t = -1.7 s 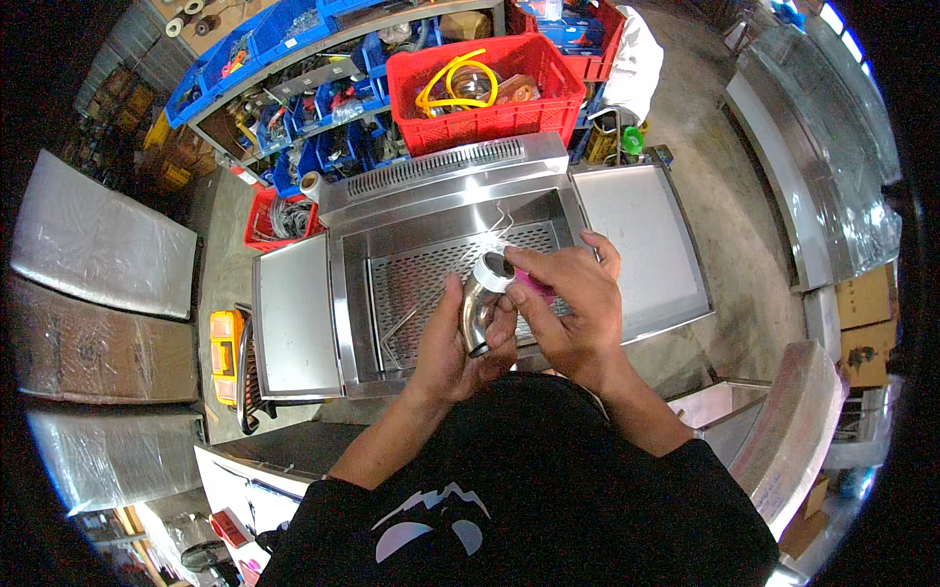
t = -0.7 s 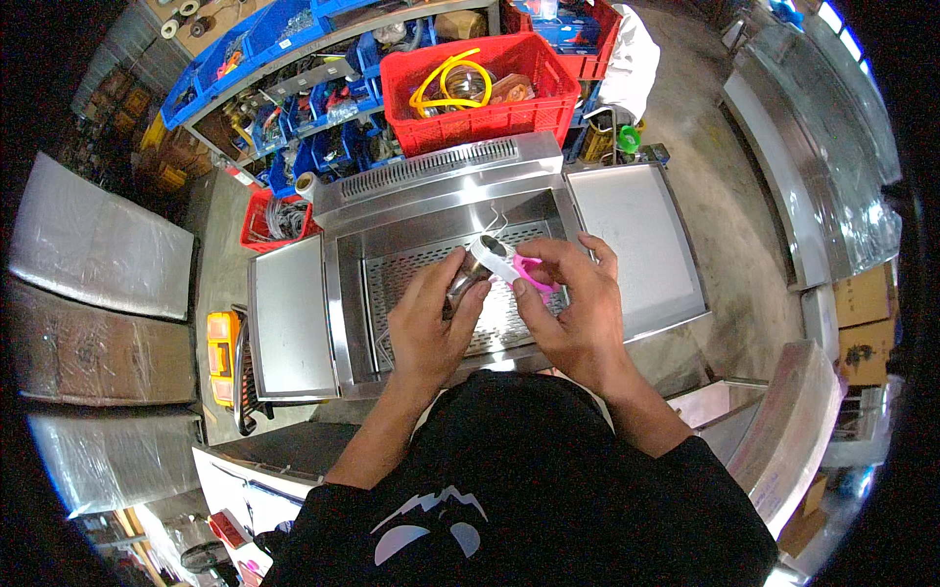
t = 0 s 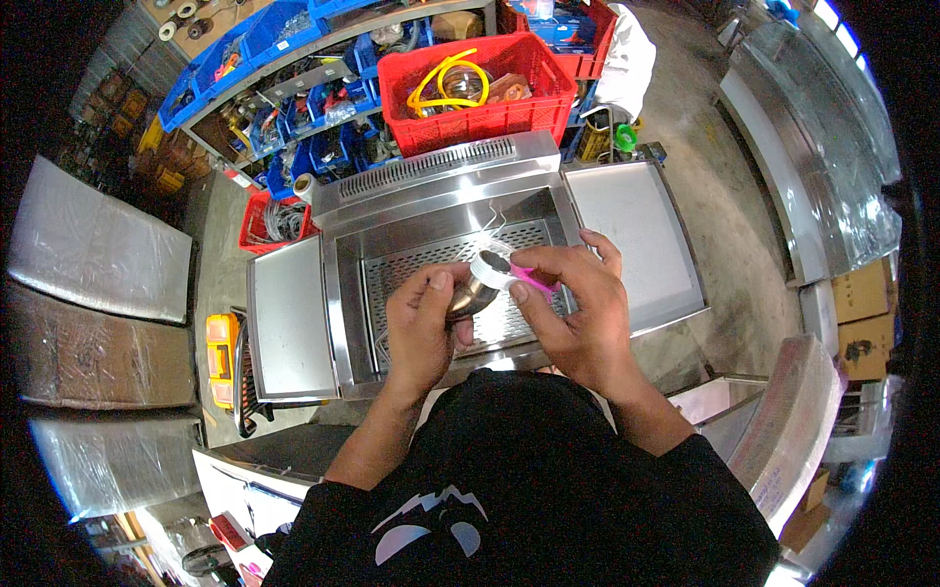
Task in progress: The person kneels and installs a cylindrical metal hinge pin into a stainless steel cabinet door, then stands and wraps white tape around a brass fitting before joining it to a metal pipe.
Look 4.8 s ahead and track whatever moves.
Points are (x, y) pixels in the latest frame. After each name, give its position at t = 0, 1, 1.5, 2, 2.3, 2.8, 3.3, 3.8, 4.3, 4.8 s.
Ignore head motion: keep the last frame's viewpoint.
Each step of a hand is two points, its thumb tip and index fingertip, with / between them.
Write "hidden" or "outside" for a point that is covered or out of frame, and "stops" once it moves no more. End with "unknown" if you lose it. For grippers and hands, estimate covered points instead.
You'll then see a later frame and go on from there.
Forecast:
curved steel elbow pipe: (473, 292) (460, 274) (464, 283) (484, 286) (481, 296) (484, 270) (479, 256) (459, 260) (487, 264) (498, 273)
pink spool of white thread tape: (533, 280) (527, 289) (546, 293) (543, 277) (549, 299) (559, 289) (569, 279) (582, 293) (587, 282) (586, 272)
left hand: (441, 267)/(467, 272) (495, 286)/(459, 251) (490, 294)/(454, 262) (467, 286)/(496, 266) (454, 268)/(504, 303) (485, 291)/(478, 256) (489, 268)/(468, 240) (481, 264)/(462, 243) (499, 272)/(479, 249) (483, 270)/(487, 258)
right hand: (518, 290)/(518, 261) (525, 300)/(520, 267) (527, 299)/(531, 272) (522, 293)/(521, 254) (517, 296)/(517, 272) (514, 268)/(513, 257) (549, 283)/(555, 258) (565, 294)/(574, 267) (575, 297)/(591, 281) (570, 290)/(582, 264)

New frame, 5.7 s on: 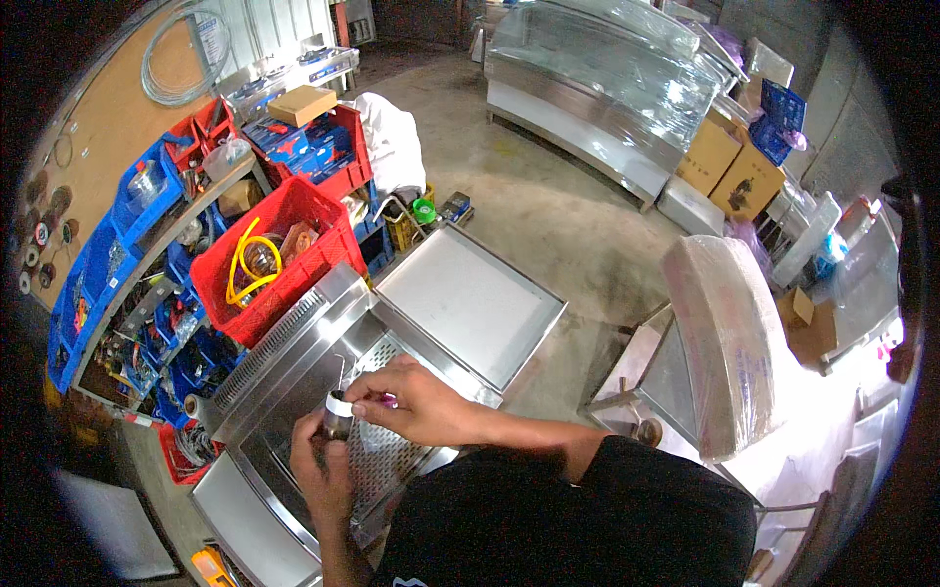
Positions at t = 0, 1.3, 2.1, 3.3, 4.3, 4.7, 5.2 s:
curved steel elbow pipe: (335, 426) (315, 418) (336, 416) (332, 419) (397, 371) (389, 381) (378, 417)
pink spool of white thread tape: (382, 401) (389, 409) (386, 391) (384, 389) (437, 348) (416, 339) (401, 378)
left hand: (336, 434)/(320, 415) (324, 426)/(300, 412) (330, 429)/(314, 400) (352, 421)/(318, 403) (413, 377)/(380, 356) (398, 379)/(370, 374) (369, 415)/(369, 409)
right hand: (357, 410)/(353, 403) (383, 430)/(375, 407) (367, 406)/(361, 391) (377, 405)/(374, 394) (415, 356)/(411, 349) (414, 353)/(416, 351) (387, 401)/(378, 395)

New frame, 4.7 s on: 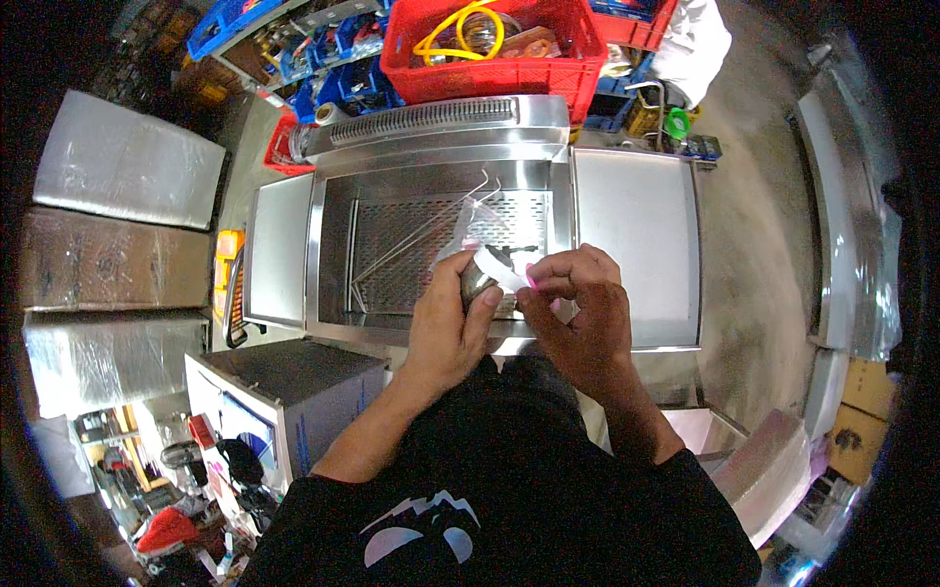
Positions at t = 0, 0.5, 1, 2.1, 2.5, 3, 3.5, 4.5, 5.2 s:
curved steel elbow pipe: (477, 282) (432, 303) (336, 338) (246, 394) (240, 408) (243, 411) (282, 376) (262, 493) (269, 493)
pink spool of white thread tape: (540, 280) (478, 294) (346, 332) (229, 403) (230, 419) (218, 422) (263, 386) hidden hidden
left hand: (487, 288)/(468, 255) (423, 298)/(434, 284) (307, 317)/(344, 319) (257, 399)/(234, 381) (247, 410)/(232, 397) (244, 420)/(247, 401) (284, 383)/(286, 368) (253, 493)/(261, 485) (253, 492)/(261, 477)
right hand: (523, 294)/(530, 289) (453, 302)/(451, 286) (365, 331)/(341, 312) (243, 399)/(239, 385) (244, 412)/(241, 403) (232, 420)/(230, 404) (275, 387)/(275, 378) (311, 406)/(309, 395) (261, 434)/(263, 430)

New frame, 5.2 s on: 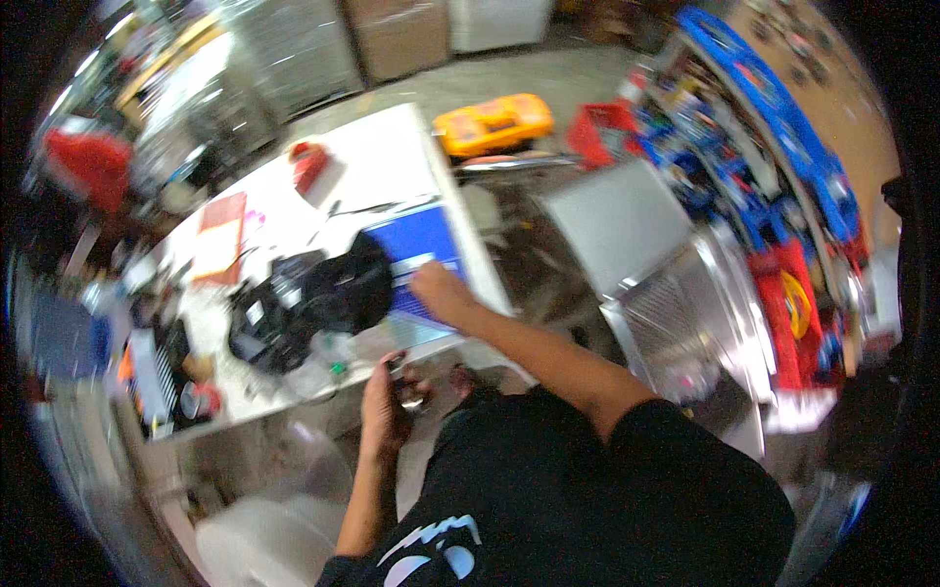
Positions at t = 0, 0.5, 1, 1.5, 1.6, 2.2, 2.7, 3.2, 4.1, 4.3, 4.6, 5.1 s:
curved steel elbow pipe: (402, 387) (494, 346) (672, 388) (715, 395) (726, 401) (728, 393) (733, 398) (738, 406) (729, 397) (730, 397) (734, 400) (735, 404)
brass valve with grey lever: (714, 409) (714, 409) (691, 410) (748, 417) (774, 414) (818, 395) (808, 407) (805, 416) stops
left hand: (376, 362)/(401, 352) (511, 336)/(505, 322) (683, 386)/(670, 372) (718, 405)/(715, 389) (727, 412)/(726, 395) (734, 408)/(735, 382) (741, 415)/(740, 391) (744, 423)/(746, 393) (740, 415)/(732, 399) (739, 415)/(732, 400) (737, 419)/(742, 395) (736, 422)/(741, 396)
right hand: (417, 291)/(421, 290) (606, 345)/(615, 336) (672, 409)/(677, 418) (721, 420)/(716, 416) (738, 421)/(735, 412) (766, 405)/(765, 379) (760, 417)/(763, 382) (754, 424)/(764, 392) (743, 427)/(762, 400) stops

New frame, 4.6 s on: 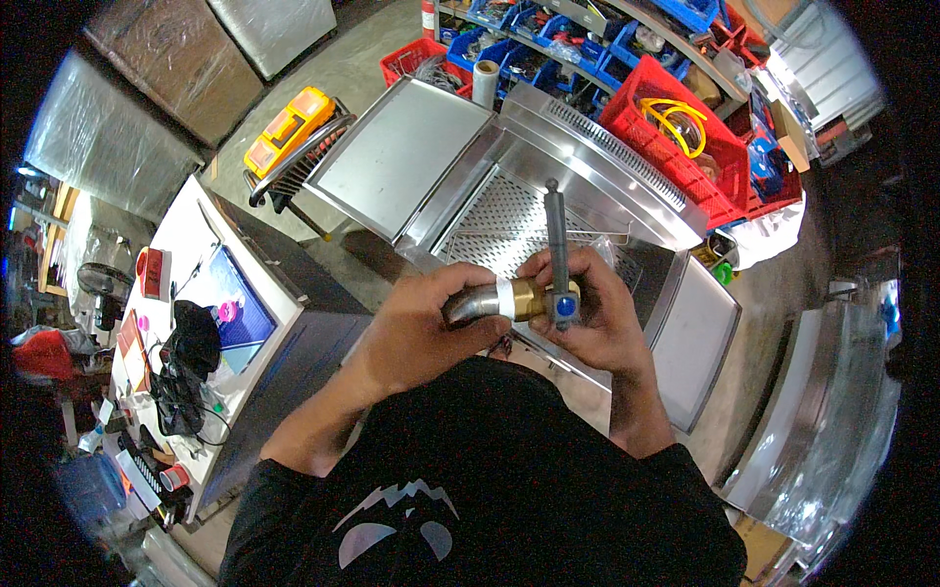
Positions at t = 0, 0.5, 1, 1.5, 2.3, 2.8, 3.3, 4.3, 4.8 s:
curved steel elbow pipe: (476, 302) (482, 307) (484, 302) (484, 295) (486, 319) (492, 313) (473, 304) (443, 292) (415, 251)
brass valve with grey lever: (543, 299) (548, 303) (542, 304) (547, 296) (544, 300) (527, 303) (533, 294) (499, 297) (470, 237)
left hand: (502, 326)/(495, 288) (501, 331)/(496, 290) (504, 292)/(496, 289) (513, 313)/(510, 279) (505, 336)/(503, 295) (483, 333)/(504, 295) (487, 323)/(504, 271) (464, 296)/(476, 284) (443, 261)/(427, 230)
right hand: (531, 329)/(544, 278) (537, 332)/(548, 286) (531, 334)/(543, 300) (535, 328)/(557, 298) (534, 331)/(556, 264) (533, 274)/(529, 250) (533, 291)/(541, 247) (509, 339)/(525, 246) (495, 304)/(505, 256)

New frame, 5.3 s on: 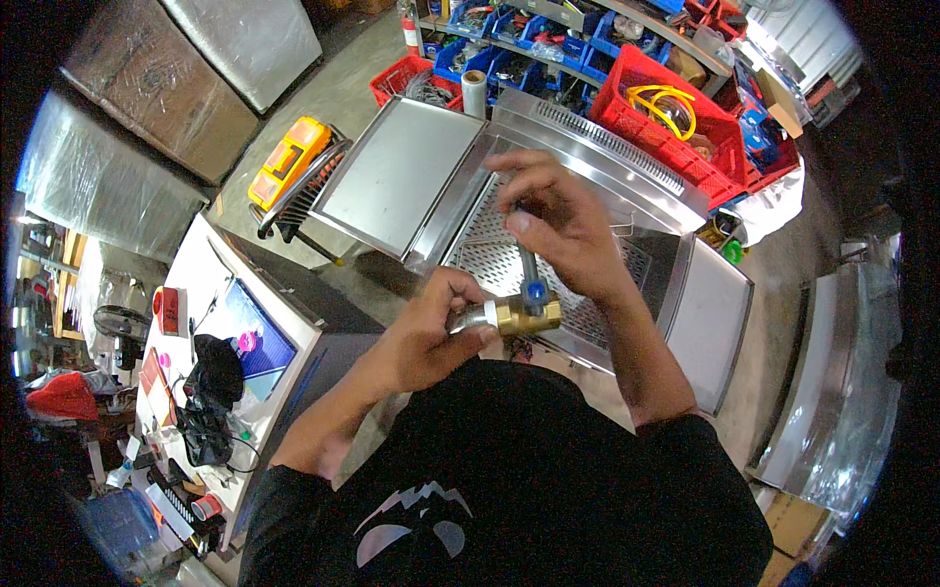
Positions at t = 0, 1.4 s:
curved steel elbow pipe: (470, 317) (455, 283)
brass valve with grey lever: (527, 314) (505, 272)
left hand: (486, 332)/(472, 294) (467, 282)/(453, 266)
right hand: (513, 225)/(507, 205) (513, 320)/(503, 292)

